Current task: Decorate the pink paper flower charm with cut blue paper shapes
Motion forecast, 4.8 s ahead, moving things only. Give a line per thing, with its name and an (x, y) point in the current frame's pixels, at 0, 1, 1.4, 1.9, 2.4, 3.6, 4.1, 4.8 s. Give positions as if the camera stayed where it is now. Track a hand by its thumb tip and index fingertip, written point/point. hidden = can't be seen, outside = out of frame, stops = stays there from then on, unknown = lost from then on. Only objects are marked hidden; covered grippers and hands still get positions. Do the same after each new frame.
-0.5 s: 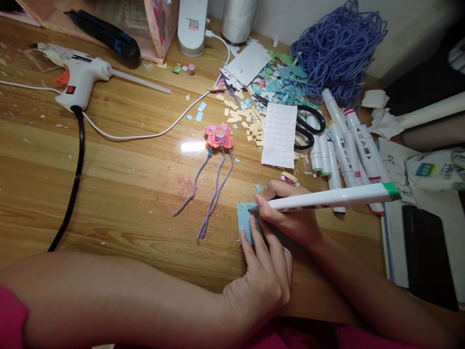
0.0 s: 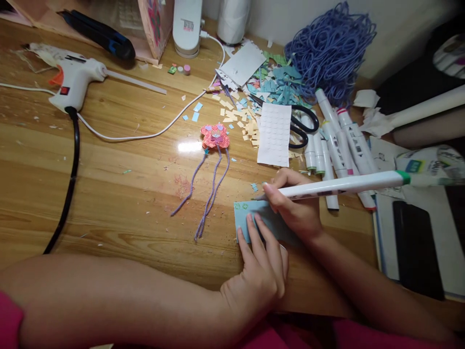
white marker with green end: (336, 186) (334, 200) (339, 200) (340, 200) (339, 200) (334, 202) (340, 213) (327, 202)
right hand: (261, 188)/(276, 202) (259, 195)/(274, 208) (261, 194)/(277, 207) (263, 195)/(280, 210) (261, 197)/(278, 211) (256, 197)/(270, 209) (261, 195)/(277, 199) (259, 195)/(277, 207)

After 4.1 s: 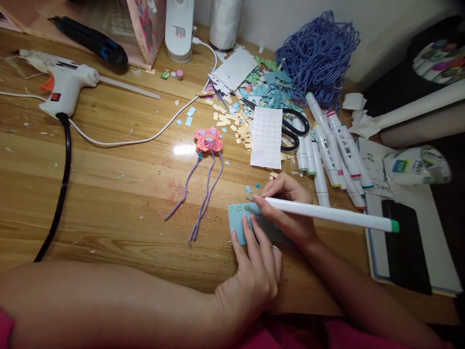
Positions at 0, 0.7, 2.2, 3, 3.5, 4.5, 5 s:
white marker with green end: (327, 213) (316, 203) (318, 200) (318, 204) (307, 206) stops
right hand: (253, 197)/(269, 201) (252, 197)/(269, 209) (253, 196)/(273, 209) (252, 199)/(270, 210) (241, 204)/(258, 210) stops

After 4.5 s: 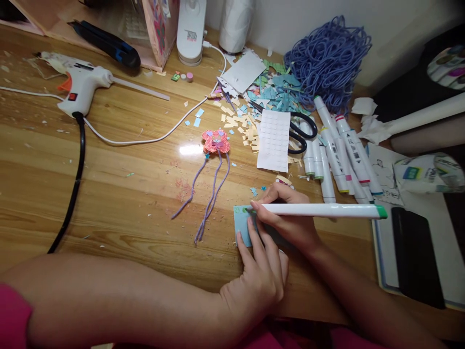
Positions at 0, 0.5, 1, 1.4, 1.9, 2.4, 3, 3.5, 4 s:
white marker with green end: (318, 209) (317, 211) (308, 215) (304, 217) (306, 216) (307, 216) (324, 204) outside outside
white marker cap: hidden hidden hidden hidden hidden hidden hidden (293, 220) (313, 235)
left hand: (275, 252)/(267, 241) (276, 256)/(269, 241) (274, 254)/(268, 238) (275, 253)/(268, 240) (276, 254)/(269, 239) (274, 254)/(270, 239) (270, 250)/(266, 234) (286, 221)/(286, 233) (327, 250)/(294, 244)
right hand: (250, 203)/(266, 212) (250, 205)/(266, 214) (241, 207)/(256, 212) (239, 209)/(254, 213) (240, 209)/(256, 214) (242, 207)/(256, 213) (265, 199)/(274, 209) (403, 207)/(369, 222) (421, 236)/(372, 242)

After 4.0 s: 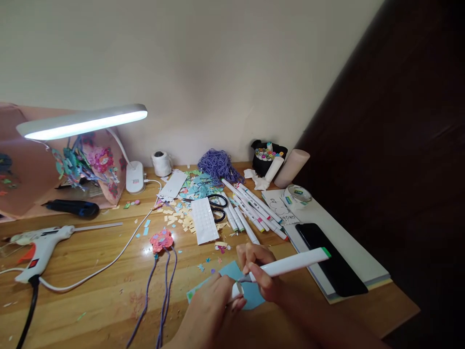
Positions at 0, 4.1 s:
white marker with green end: (288, 264) (250, 234)
left hand: (239, 298)/(235, 306) outside
right hand: (249, 264)/(252, 276) (261, 223)/(266, 225)

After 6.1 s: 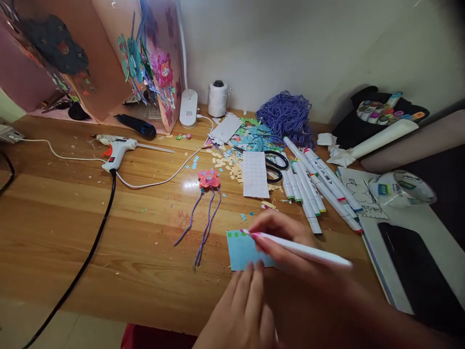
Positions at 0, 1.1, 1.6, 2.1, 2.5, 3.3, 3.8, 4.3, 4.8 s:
slim white pen with pink tip: (299, 250) (264, 227) stops
left hand: (269, 307)/(260, 290) (261, 272)/(251, 261) (262, 273)/(251, 262) (264, 282)/(255, 263) stops
right hand: (262, 232)/(258, 230) (231, 221)/(245, 235) (233, 222)/(246, 236) (233, 223)/(248, 237) (232, 226)/(247, 239) (229, 228)/(242, 240) (228, 228)/(240, 240) (227, 227)/(240, 240) (230, 224)/(243, 237)

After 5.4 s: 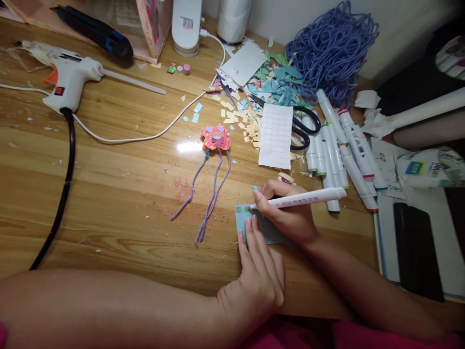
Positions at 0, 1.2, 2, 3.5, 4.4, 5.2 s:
right hand: (252, 194)/(269, 211) (252, 195)/(269, 211) (252, 196)/(270, 213) (246, 199)/(262, 214) (258, 194)/(278, 210) (263, 192)/(283, 209)

